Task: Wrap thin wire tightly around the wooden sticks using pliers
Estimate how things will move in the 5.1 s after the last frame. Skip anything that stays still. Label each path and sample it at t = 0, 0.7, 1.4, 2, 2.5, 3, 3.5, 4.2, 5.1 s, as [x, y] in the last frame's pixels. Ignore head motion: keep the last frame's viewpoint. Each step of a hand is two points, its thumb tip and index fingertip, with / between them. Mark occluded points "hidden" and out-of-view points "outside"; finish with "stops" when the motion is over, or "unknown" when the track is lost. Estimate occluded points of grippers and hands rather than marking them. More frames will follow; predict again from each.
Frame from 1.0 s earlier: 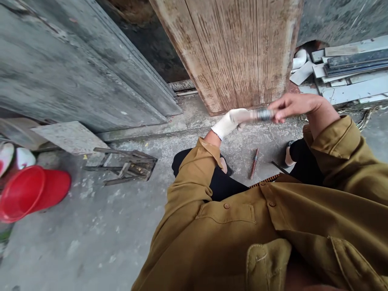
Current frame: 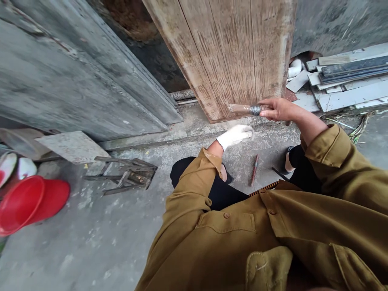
bent wooden stick with wire binding: [256, 110] [264, 94] [264, 136] [261, 116] [272, 159] [259, 111] [265, 134] [267, 159] [266, 131]
thin metal wire: [253, 125] [256, 112] [257, 134] [258, 129] [261, 147] [261, 138] [250, 138] [253, 143] [247, 126]
left hand: [256, 135]/[252, 138] [248, 117]/[251, 121] [253, 136]/[254, 138] [258, 134]/[259, 139] [259, 145]/[258, 147] [258, 148]/[260, 150] [252, 138]/[251, 141] [249, 141]/[250, 143] [239, 121]/[249, 123]
right hand: [257, 115]/[256, 112] [266, 99]/[272, 105] [268, 137]/[266, 135] [261, 121]/[260, 123] [276, 159]/[278, 155] [257, 117]/[262, 116] [272, 143]/[273, 141] [274, 163]/[276, 158] [271, 139]/[270, 137]

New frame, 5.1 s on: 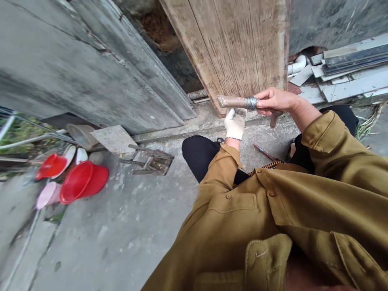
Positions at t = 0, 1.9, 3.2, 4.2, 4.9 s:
bent wooden stick with wire binding: [252, 103] hidden [264, 124] [259, 108] [262, 134]
thin metal wire: [246, 111] [255, 132] [248, 133] [256, 130] [247, 129]
left hand: [239, 106]/[247, 108] [255, 134]/[257, 137] [252, 129]/[250, 134] [257, 139]/[257, 141] [241, 125]/[242, 129]

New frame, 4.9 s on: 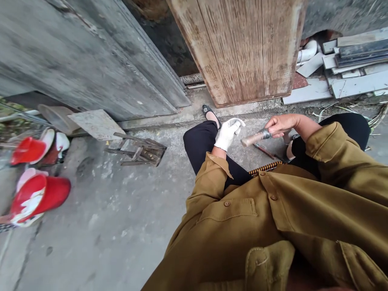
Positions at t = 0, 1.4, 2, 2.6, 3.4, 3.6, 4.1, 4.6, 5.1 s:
bent wooden stick with wire binding: [266, 133] [256, 123] [269, 115] [280, 109] [273, 133] [266, 133] [266, 119] [269, 131] [256, 126]
thin metal wire: [248, 126] hidden [241, 115] [240, 112] [255, 125] [256, 123] [248, 106] [246, 95] [254, 100]
right hand: [268, 132]/[276, 134] [255, 119]/[259, 128] [265, 111]/[272, 119] [278, 100]/[276, 115] [276, 135]/[276, 134] [267, 128]/[264, 127] [263, 102]/[265, 105] [252, 94]/[252, 97] [257, 99]/[258, 103]

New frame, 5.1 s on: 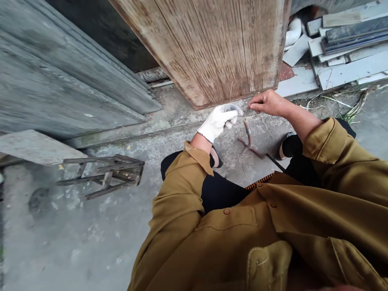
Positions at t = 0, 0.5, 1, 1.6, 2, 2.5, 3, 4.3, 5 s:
bent wooden stick with wire binding: [249, 137] [266, 131] [255, 128] [254, 138] [252, 132] [252, 132] [255, 141] [254, 140] [250, 136]
thin metal wire: [244, 109] [238, 108] [238, 105] [244, 120] [244, 122] [243, 119] [245, 125] [240, 122] [246, 127]
left hand: [240, 115]/[241, 115] [219, 118]/[222, 114] [223, 102]/[226, 102] [244, 121]/[243, 125] [240, 125]/[241, 123] [237, 126]/[239, 123] [237, 123]/[239, 123] [230, 119]/[233, 119] [238, 121]/[241, 122]
right hand: [247, 107]/[248, 110] [253, 101]/[254, 104] [249, 111]/[250, 113] [245, 122]/[247, 122] [245, 127]/[249, 125] [238, 119]/[246, 121] [243, 130]/[249, 128] [243, 126]/[246, 125] [246, 135]/[249, 130]

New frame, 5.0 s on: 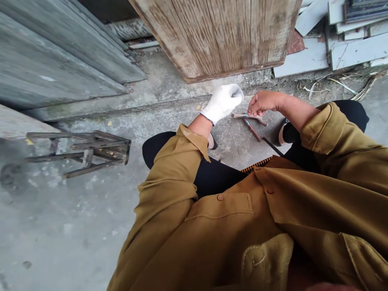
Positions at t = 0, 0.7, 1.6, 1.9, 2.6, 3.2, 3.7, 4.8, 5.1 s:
bent wooden stick with wire binding: [249, 116] [247, 116] [248, 120] [250, 121] [251, 121] [253, 123] [255, 107] [257, 112] [256, 108]
thin metal wire: [246, 106] [245, 105] [241, 101] [241, 104] [219, 90] [239, 79] [249, 75] [254, 78] [254, 82]
left hand: [237, 99]/[241, 100] [236, 99]/[238, 100] [227, 96]/[229, 97] [227, 94]/[229, 95] [188, 73]/[189, 84] [219, 77]/[225, 87] [243, 86]/[248, 67] [251, 81]/[251, 82] [254, 82]/[253, 81]
right hand: [245, 115]/[249, 111] [247, 119]/[249, 113] [246, 109]/[251, 107] [246, 115]/[249, 111] [248, 102]/[253, 102] [251, 80]/[256, 81] [246, 69]/[251, 82] [255, 73]/[258, 82] [252, 82]/[255, 85]

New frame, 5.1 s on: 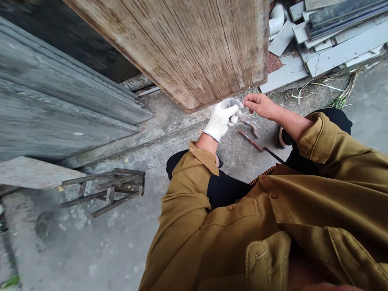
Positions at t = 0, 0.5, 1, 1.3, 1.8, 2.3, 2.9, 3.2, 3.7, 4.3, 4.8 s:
bent wooden stick with wire binding: [249, 125] [249, 126] [249, 127] [249, 127] [248, 127] [249, 126] [249, 130] [244, 127] [252, 128] [250, 124] [242, 135]
left hand: [242, 106]/[242, 105] [242, 107]/[241, 101] [242, 107]/[241, 104] [241, 107]/[240, 106] [238, 106]/[236, 106] [237, 104]/[233, 109] [237, 105]/[234, 106] [240, 106]/[232, 111] [236, 105]/[234, 105] stops
right hand: [242, 105]/[244, 107] [237, 100]/[242, 110] [233, 103]/[242, 115] [234, 101]/[242, 114] [236, 103]/[240, 114] [243, 106]/[238, 100] [238, 107]/[240, 108] [240, 107]/[241, 109] [238, 102]/[242, 105] [242, 105]/[240, 106] [240, 109]/[240, 110]

